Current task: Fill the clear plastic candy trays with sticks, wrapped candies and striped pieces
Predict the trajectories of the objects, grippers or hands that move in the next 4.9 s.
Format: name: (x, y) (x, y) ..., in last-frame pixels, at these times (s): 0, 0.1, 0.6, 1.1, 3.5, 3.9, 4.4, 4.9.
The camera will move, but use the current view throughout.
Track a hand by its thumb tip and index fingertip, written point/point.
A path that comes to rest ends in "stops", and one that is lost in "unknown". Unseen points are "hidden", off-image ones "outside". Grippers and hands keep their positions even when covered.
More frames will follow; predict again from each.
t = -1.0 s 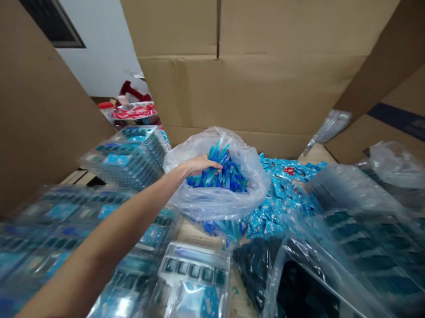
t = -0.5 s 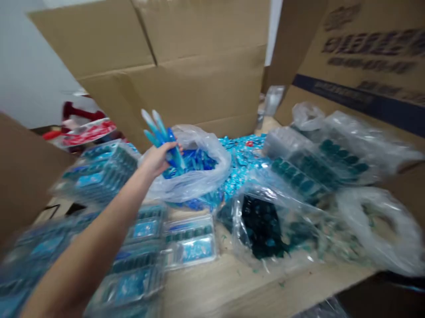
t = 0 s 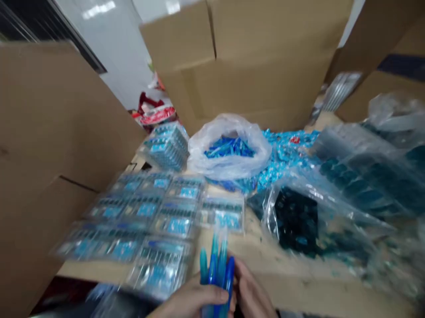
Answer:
first bunch of blue and teal sticks: (217, 278) (229, 317) outside outside (241, 293) (232, 279) (231, 280) (214, 309)
left hand: (231, 313)/(231, 312) outside outside outside (216, 152)/(226, 162) (209, 232)/(222, 221) (198, 244)/(208, 239) outside
right hand: (236, 270)/(219, 256) (241, 267)/(225, 251) (230, 293)/(199, 307) outside/(208, 300) (236, 281)/(229, 272) (229, 257)/(228, 256) (217, 277)/(219, 269) (210, 296)/(207, 285)

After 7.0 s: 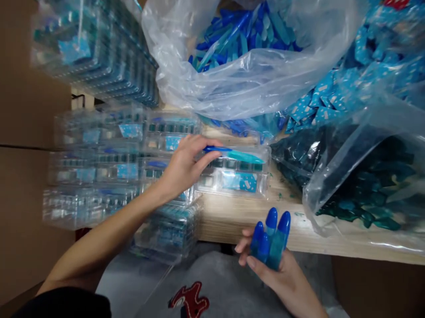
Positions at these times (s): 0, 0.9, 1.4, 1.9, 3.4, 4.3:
first bunch of blue and teal sticks: (270, 240) (265, 218) (228, 230) (223, 208) (194, 230) (185, 240)
blue and teal stick with a pale tip: hidden hidden (209, 239) (146, 147) (169, 117) (169, 117)
blue and teal stick: hidden hidden hidden hidden (159, 163) (139, 172)
left hand: (217, 152)/(219, 148) (234, 185)/(239, 157) (203, 218)/(203, 210) (129, 148)/(132, 145) (145, 169)/(155, 161) (130, 249)/(137, 239)
right hand: (248, 251)/(244, 233) (238, 224)/(238, 213) (206, 247)/(205, 227) (198, 220)/(201, 213) (183, 232)/(178, 215) (173, 252)/(178, 240)

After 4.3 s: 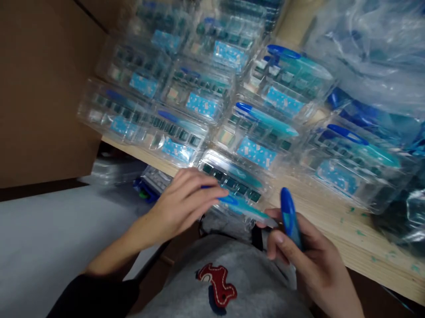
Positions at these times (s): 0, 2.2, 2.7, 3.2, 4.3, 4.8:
blue and teal stick: (238, 204) hidden hidden (244, 177) stops

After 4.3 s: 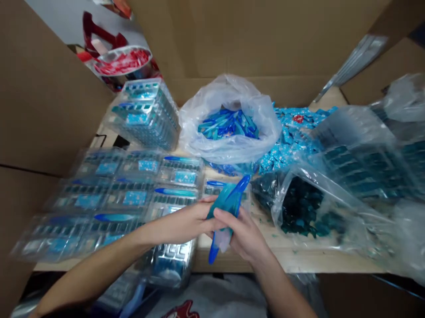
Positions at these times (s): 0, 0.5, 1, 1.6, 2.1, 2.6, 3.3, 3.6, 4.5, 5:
second bunch of blue and teal sticks: (227, 212) (231, 209) (240, 220) (197, 222) (203, 219) (177, 209) (209, 219) (189, 218) (156, 223) (131, 247)
blue and teal stick with a pale tip: hidden hidden hidden (180, 222) (143, 147) stops
blue and teal stick: hidden hidden hidden hidden hidden (172, 216) (131, 174) (127, 177) stops
left hand: (232, 221)/(229, 233) (210, 223)/(210, 228) (233, 164)/(246, 160) (154, 213)/(170, 207) (132, 147)/(136, 143) (145, 205)/(156, 203) (113, 177)/(120, 174) (109, 181)/(121, 174) (152, 241)/(156, 246) (99, 265)/(121, 246)
right hand: (211, 209)/(203, 202) (224, 203)/(218, 197) (229, 213)/(215, 213) (177, 212)/(181, 218) (188, 211)/(188, 209) (165, 203)/(168, 188) (196, 214)/(196, 205) (183, 204)/(178, 204) (141, 233)/(145, 223) (148, 255)/(150, 238)

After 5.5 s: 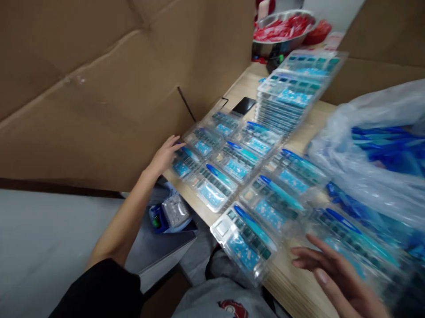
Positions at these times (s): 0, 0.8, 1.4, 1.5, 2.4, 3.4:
second bunch of blue and teal sticks: (187, 154) (208, 161) stops
blue and teal stick: hidden hidden (416, 150) outside outside (423, 314)
left hand: (175, 148)/(183, 146) (385, 174)/(377, 165) outside outside unknown

